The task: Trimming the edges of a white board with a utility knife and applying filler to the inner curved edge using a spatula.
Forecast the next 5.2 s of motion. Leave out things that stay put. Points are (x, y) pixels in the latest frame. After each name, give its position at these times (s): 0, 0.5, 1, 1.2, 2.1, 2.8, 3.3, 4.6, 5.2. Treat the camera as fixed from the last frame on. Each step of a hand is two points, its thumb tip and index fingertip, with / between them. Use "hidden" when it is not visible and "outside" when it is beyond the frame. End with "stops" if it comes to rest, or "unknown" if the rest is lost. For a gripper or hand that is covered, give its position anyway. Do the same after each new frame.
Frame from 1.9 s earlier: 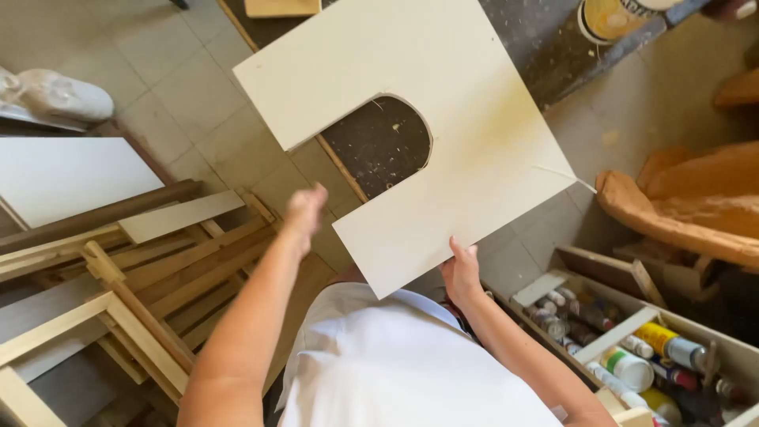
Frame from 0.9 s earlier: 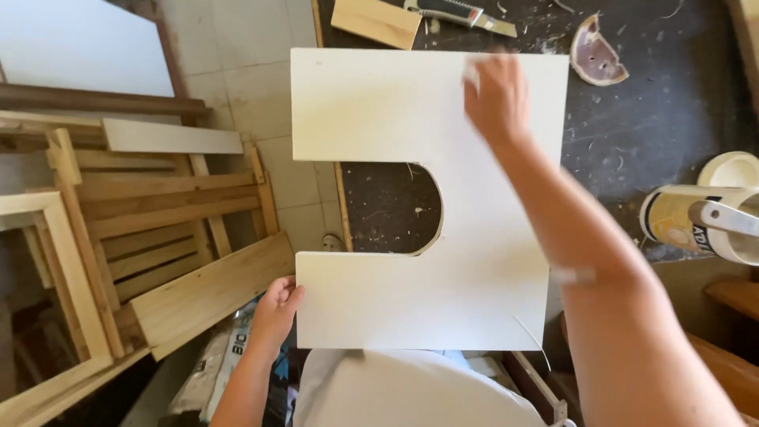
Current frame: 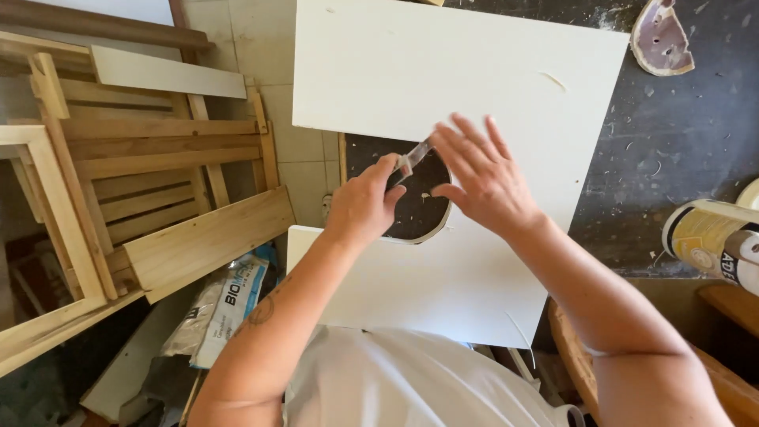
utility knife: (406, 164) (411, 164) (414, 161) (418, 167) (424, 176) (430, 191) (427, 182) (324, 221) (265, 245)
left hand: (407, 190)/(400, 163) (415, 175)/(397, 172) (415, 174)/(399, 167) (419, 178)/(403, 171) (424, 188)/(409, 179) (429, 203)/(416, 193) (427, 191)/(415, 184) (327, 234)/(314, 230) (277, 253)/(266, 253)
right hand: (423, 195)/(429, 142) (429, 205)/(441, 137) (428, 207)/(447, 140) (430, 210)/(451, 146) (433, 221)/(456, 156) (437, 235)/(464, 175) (434, 228)/(463, 168) (386, 319)/(377, 281) (358, 285)/(351, 243)

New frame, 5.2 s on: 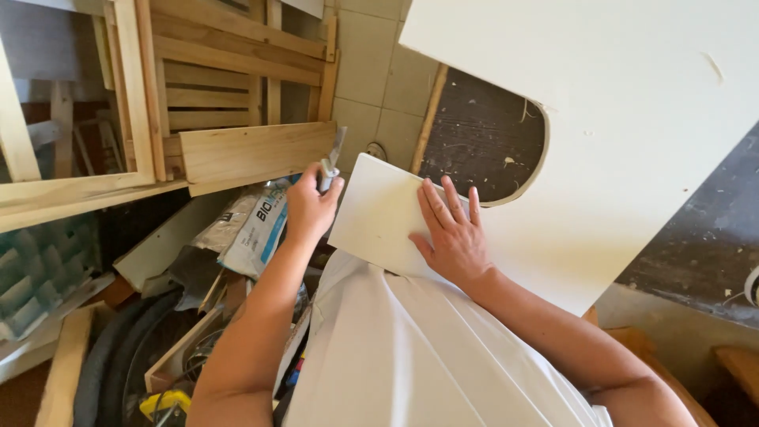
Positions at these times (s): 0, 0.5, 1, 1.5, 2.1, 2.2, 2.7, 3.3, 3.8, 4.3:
utility knife: (328, 168) (367, 181) (404, 197) (423, 204) (428, 205) (429, 204) (437, 209) (442, 212) (450, 213) (368, 166)
left hand: (341, 179)/(330, 176) (366, 196)/(359, 174) (404, 217)/(398, 193) (419, 223)/(418, 198) (421, 223)/(423, 200) (422, 224)/(425, 201) (432, 227)/(435, 204) (435, 227)/(440, 204) (443, 229)/(447, 208) (368, 182)/(359, 166)
right hand: (412, 234)/(420, 190) (450, 219)/(454, 197) (421, 233)/(416, 164) (442, 235)/(438, 173) (445, 235)/(445, 175) (446, 235)/(446, 176) (447, 230)/(452, 181) (452, 225)/(461, 184) (457, 220)/(468, 187) (452, 243)/(483, 209)

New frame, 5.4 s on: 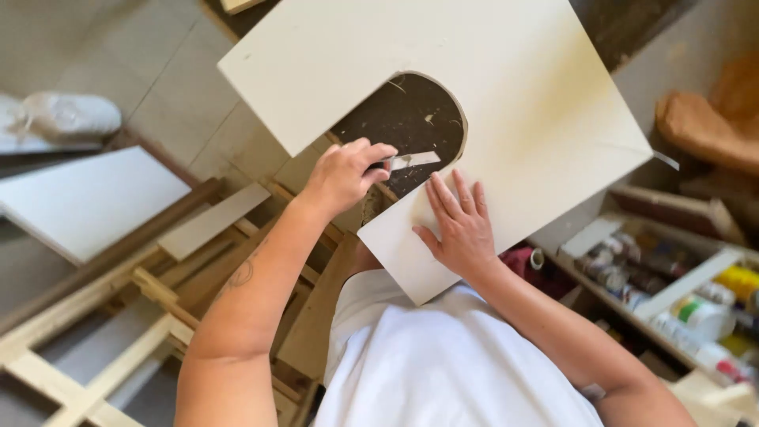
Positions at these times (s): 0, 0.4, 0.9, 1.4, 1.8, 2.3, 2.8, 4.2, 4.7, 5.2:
utility knife: (391, 163) (429, 154) (438, 147) (435, 150) (432, 150) (429, 154) (421, 156) (419, 159) (415, 160) (396, 174)
left hand: (392, 176)/(393, 163) (421, 158)/(426, 149) (431, 149)/(441, 146) (429, 150)/(440, 146) (428, 150)/(435, 146) (423, 153)/(433, 149) (417, 158)/(427, 155) (413, 159)/(425, 156) (410, 160)/(421, 157) (393, 174)/(401, 173)
right hand: (414, 229)/(427, 185) (423, 209)/(460, 174) (414, 199)/(465, 163) (405, 205)/(461, 164) (403, 204)/(459, 165) (400, 207)/(455, 166) (395, 214)/(448, 173) (391, 216)/(443, 176) (389, 220)/(440, 177) (378, 237)/(418, 192)

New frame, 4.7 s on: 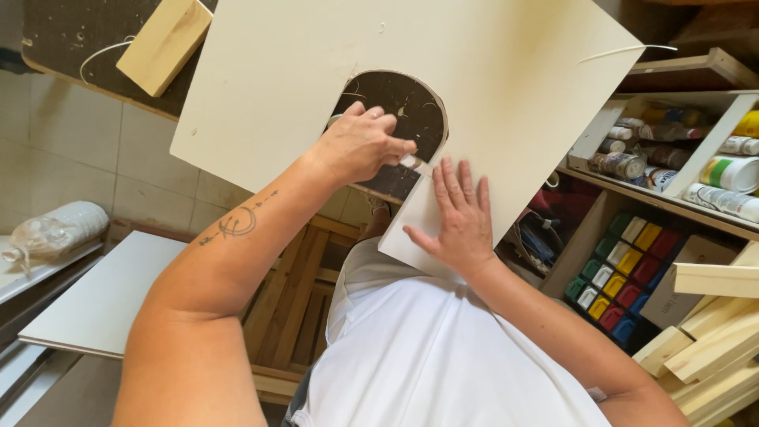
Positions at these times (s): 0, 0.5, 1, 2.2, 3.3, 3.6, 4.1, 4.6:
white board with U-shaped cutout: (410, 62) (412, 63) (409, 68) (395, 83) (391, 103) (395, 105) (385, 92) (374, 95)
utility knife: (404, 159) (393, 181) (293, 142) (264, 215) (297, 266) (295, 246) (293, 230) (292, 226)
left hand: (400, 161)/(410, 153) (389, 183)/(397, 177) (285, 161)/(286, 133) (276, 223)/(271, 228) (309, 275)/(315, 272) (304, 251)/(317, 254) (300, 233)/(314, 235) (296, 230)/(313, 231)
right hand: (404, 228)/(436, 167) (401, 249)/(422, 192) (403, 268)/(398, 215) (329, 210)/(302, 155) (342, 198)/(289, 187) (330, 200)/(271, 196) (328, 203)/(264, 218) (325, 204)/(263, 214)

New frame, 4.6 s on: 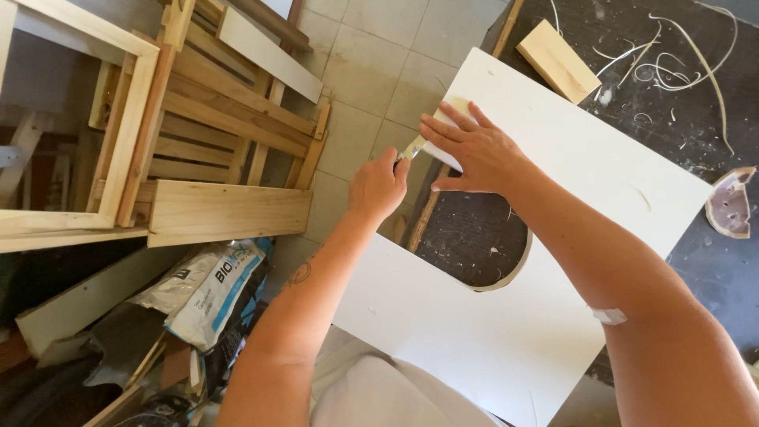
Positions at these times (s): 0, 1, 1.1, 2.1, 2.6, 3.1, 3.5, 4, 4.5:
white board with U-shaped cutout: (536, 240) (545, 238) (548, 239) (551, 241) (552, 241) (555, 241) (557, 246) (557, 248) (554, 251)
utility knife: (406, 155) (420, 159) (427, 162) (431, 162) (429, 159) (456, 173) (469, 184) (490, 196) (513, 213)
left hand: (405, 160)/(396, 174) (423, 168)/(411, 176) (428, 171)/(417, 180) (433, 171)/(420, 182) (435, 173)/(424, 184) (454, 184)/(446, 196) (468, 195)/(459, 207) (492, 210)/(483, 221) (509, 222)/(494, 228)
right hand: (428, 189)/(417, 127) (446, 189)/(428, 134) (451, 188)/(431, 137) (530, 159)/(525, 123) (529, 158)/(526, 123) (537, 156)/(531, 122) (540, 156)/(534, 122) (541, 154)/(534, 123) (547, 150)/(537, 121)

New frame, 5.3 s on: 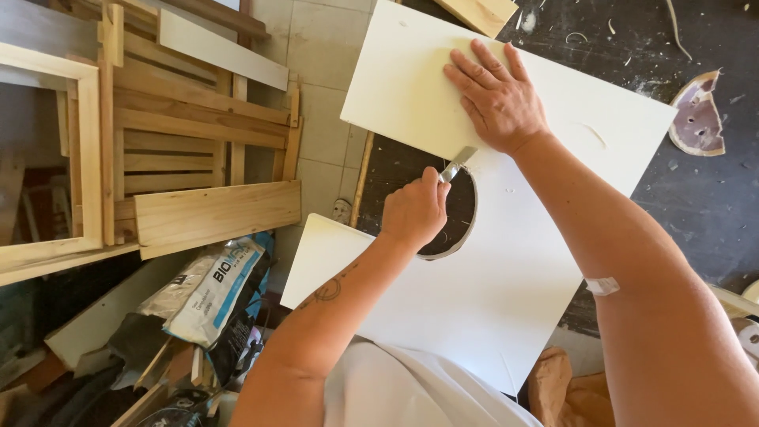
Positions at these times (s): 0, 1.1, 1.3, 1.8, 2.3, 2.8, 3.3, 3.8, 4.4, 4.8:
white board with U-shaped cutout: (489, 204) (480, 192) (479, 191) (480, 197) (489, 205) stops
utility knife: (447, 174) (330, 131) (338, 131) (362, 144) (439, 185) (449, 179) (463, 192) (463, 201) (438, 199) (435, 193)
left hand: (443, 186)/(431, 195) (331, 141)/(328, 159) (335, 140)/(332, 157) (358, 152)/(351, 166) (435, 195)/(425, 195) (449, 187)/(436, 187) (465, 198)/(452, 196) (462, 209)/(449, 206) (444, 213)/(464, 190) (433, 204)/(462, 181)
right hand: (462, 96)/(446, 67) (382, 119)/(357, 88) (380, 118)/(357, 89) (398, 121)/(376, 87) (484, 200)/(478, 188) (466, 205)/(478, 155) (467, 206)/(481, 161) (484, 207)/(493, 176) (483, 211)/(484, 191) (476, 215)/(481, 180)

